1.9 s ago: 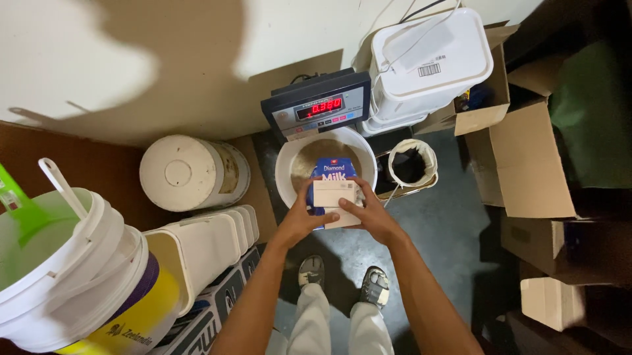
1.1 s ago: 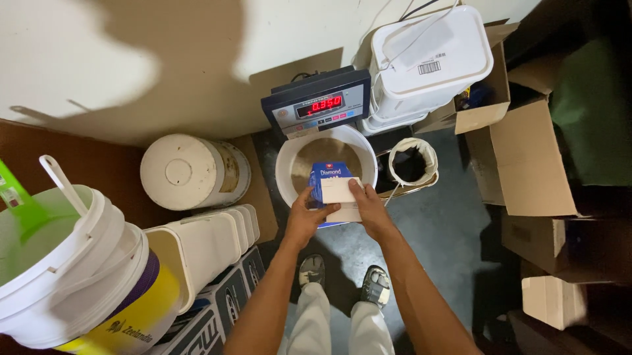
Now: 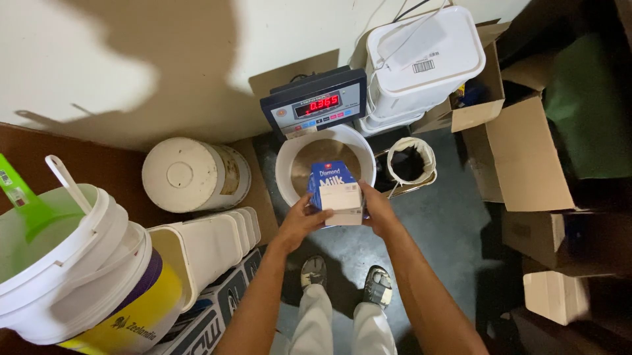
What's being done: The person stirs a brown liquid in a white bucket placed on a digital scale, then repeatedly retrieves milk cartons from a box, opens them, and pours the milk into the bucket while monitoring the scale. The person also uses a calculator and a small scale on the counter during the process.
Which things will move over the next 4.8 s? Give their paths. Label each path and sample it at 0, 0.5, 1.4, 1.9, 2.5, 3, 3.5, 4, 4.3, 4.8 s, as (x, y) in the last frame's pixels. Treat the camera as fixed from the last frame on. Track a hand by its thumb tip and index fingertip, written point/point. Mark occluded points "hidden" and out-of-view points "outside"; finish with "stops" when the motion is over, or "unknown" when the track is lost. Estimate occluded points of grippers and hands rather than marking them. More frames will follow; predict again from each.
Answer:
pair of flattened blue milk cartons: (336, 191) (321, 197) (463, 260) outside outside outside outside outside outside outside
left hand: (327, 210)/(322, 196) (299, 208)/(304, 209) (432, 256)/(430, 221) outside outside outside outside outside outside outside
right hand: (363, 182)/(354, 190) (343, 199)/(347, 190) (457, 272)/(460, 256) outside outside outside outside outside outside outside

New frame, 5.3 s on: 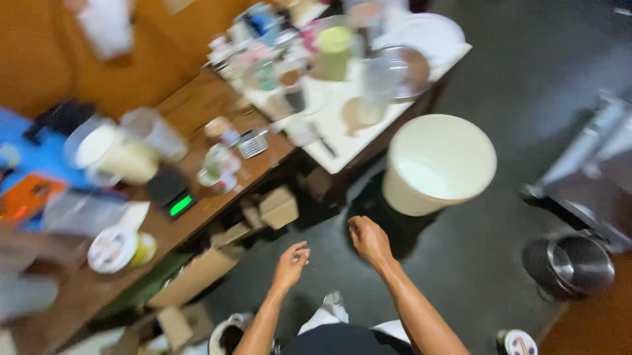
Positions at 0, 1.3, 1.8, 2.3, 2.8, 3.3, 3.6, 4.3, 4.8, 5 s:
cardboard box of milk cartons: (233, 233) (245, 228) (252, 237) (252, 236) (249, 233) (247, 240) (248, 239) stops
left hand: (306, 254)/(305, 244) (250, 231)/(246, 237) (264, 240)/(249, 238) (271, 251)/(263, 247) (257, 250)/(258, 251) (261, 256)/(260, 253) (262, 253)/(260, 251) stops
right hand: (351, 229)/(350, 223) (265, 220)/(266, 217) (276, 224)/(283, 222) (275, 222)/(277, 220) (258, 236)/(254, 234) (245, 234)/(244, 225) (246, 235)/(243, 221) (251, 245)/(243, 232) (246, 250)/(242, 237) (243, 252)/(240, 238)

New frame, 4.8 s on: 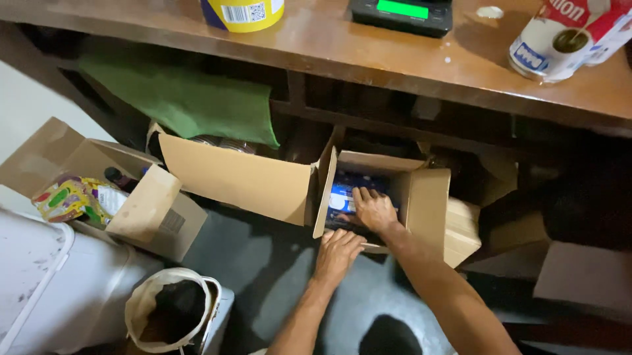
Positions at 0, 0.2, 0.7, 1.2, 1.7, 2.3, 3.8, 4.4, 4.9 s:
cardboard box of milk cartons: (373, 202) (371, 198) (349, 179) stops
blue Diamond milk carton: (344, 200) (345, 197) (333, 191) (169, 72) hidden hidden outside outside hidden
blue Diamond milk carton: (375, 200) (391, 203) (430, 157) hidden outside hidden hidden hidden hidden
left hand: (363, 249)/(364, 240) (356, 244)/(357, 235) (349, 212)/(307, 150) unknown
right hand: (338, 214)/(357, 190) (340, 210)/(361, 185) (328, 199)/(356, 134) unknown

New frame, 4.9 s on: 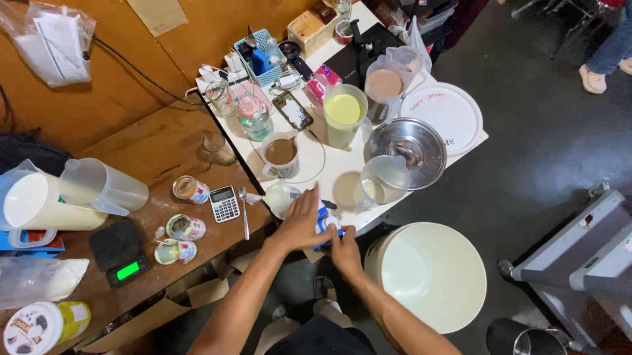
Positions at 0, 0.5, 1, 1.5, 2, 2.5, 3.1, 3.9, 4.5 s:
blue Diamond milk carton: (325, 220) (313, 210) (314, 207) (315, 209) (314, 210) (314, 205) (311, 212) (312, 212) (308, 221)
blue Diamond milk carton: (334, 237) (326, 231) (321, 234) (323, 236) (323, 236) (323, 233) (320, 243) (319, 245) (315, 251)
left hand: (334, 230)/(312, 181) (314, 215)/(291, 200) (309, 214)/(295, 196) (310, 218)/(298, 200) (308, 217)/(297, 202) (310, 214)/(298, 198) (306, 219)/(302, 195) (309, 223)/(301, 198) (306, 225)/(299, 200)
right hand: (332, 226)/(336, 231) (323, 222)/(340, 226) (328, 232)/(337, 225) (335, 237)/(328, 224) (332, 234)/(329, 224) (336, 230)/(330, 218) (313, 206)/(327, 206) (313, 215)/(328, 209) (319, 215)/(323, 207)

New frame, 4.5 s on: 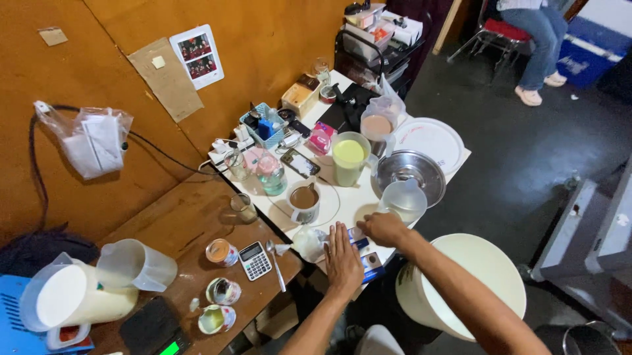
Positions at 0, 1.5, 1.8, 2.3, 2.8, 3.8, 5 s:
blue Diamond milk carton: (357, 240) (335, 235) stops
blue Diamond milk carton: (370, 266) (349, 264) (349, 264) (349, 264) (349, 264) (349, 264) (344, 268)
small white carton caps: hidden (442, 290) outside outside hidden hidden hidden
left hand: (355, 245)/(342, 224) (424, 276)/(423, 252) outside outside outside (372, 285)/(380, 276) (344, 285)/(327, 265)
right hand: (363, 234)/(362, 227) (446, 277)/(436, 279) outside outside outside (378, 283)/(380, 268) (350, 281)/(344, 255)

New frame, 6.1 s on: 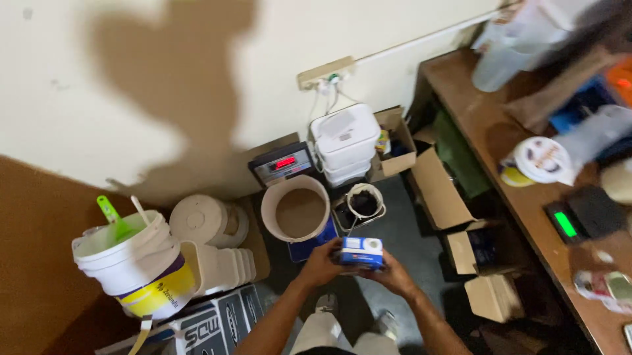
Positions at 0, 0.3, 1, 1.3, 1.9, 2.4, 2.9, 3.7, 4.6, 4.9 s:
blue Diamond milk carton: (360, 253) (302, 230) (259, 218) (259, 214) (261, 218) (260, 212) (254, 198) (255, 197) (257, 208) (257, 212)
left hand: (355, 270)/(351, 244) (301, 246)/(293, 229) (259, 218)/(257, 219) (260, 215)/(260, 218) (263, 220)/(263, 222) (257, 213)/(254, 213) (253, 202)/(255, 201) (245, 198)/(252, 199) (242, 209)/(249, 209) (252, 211)/(259, 216)
right hand: (362, 273)/(364, 248) (310, 248)/(311, 228) (265, 214)/(269, 214) (265, 212)/(270, 217) (265, 216)/(269, 222) (270, 209)/(276, 202) (264, 198)/(265, 198) (267, 198)/(268, 194) (279, 215)/(273, 218) (270, 217)/(268, 222)

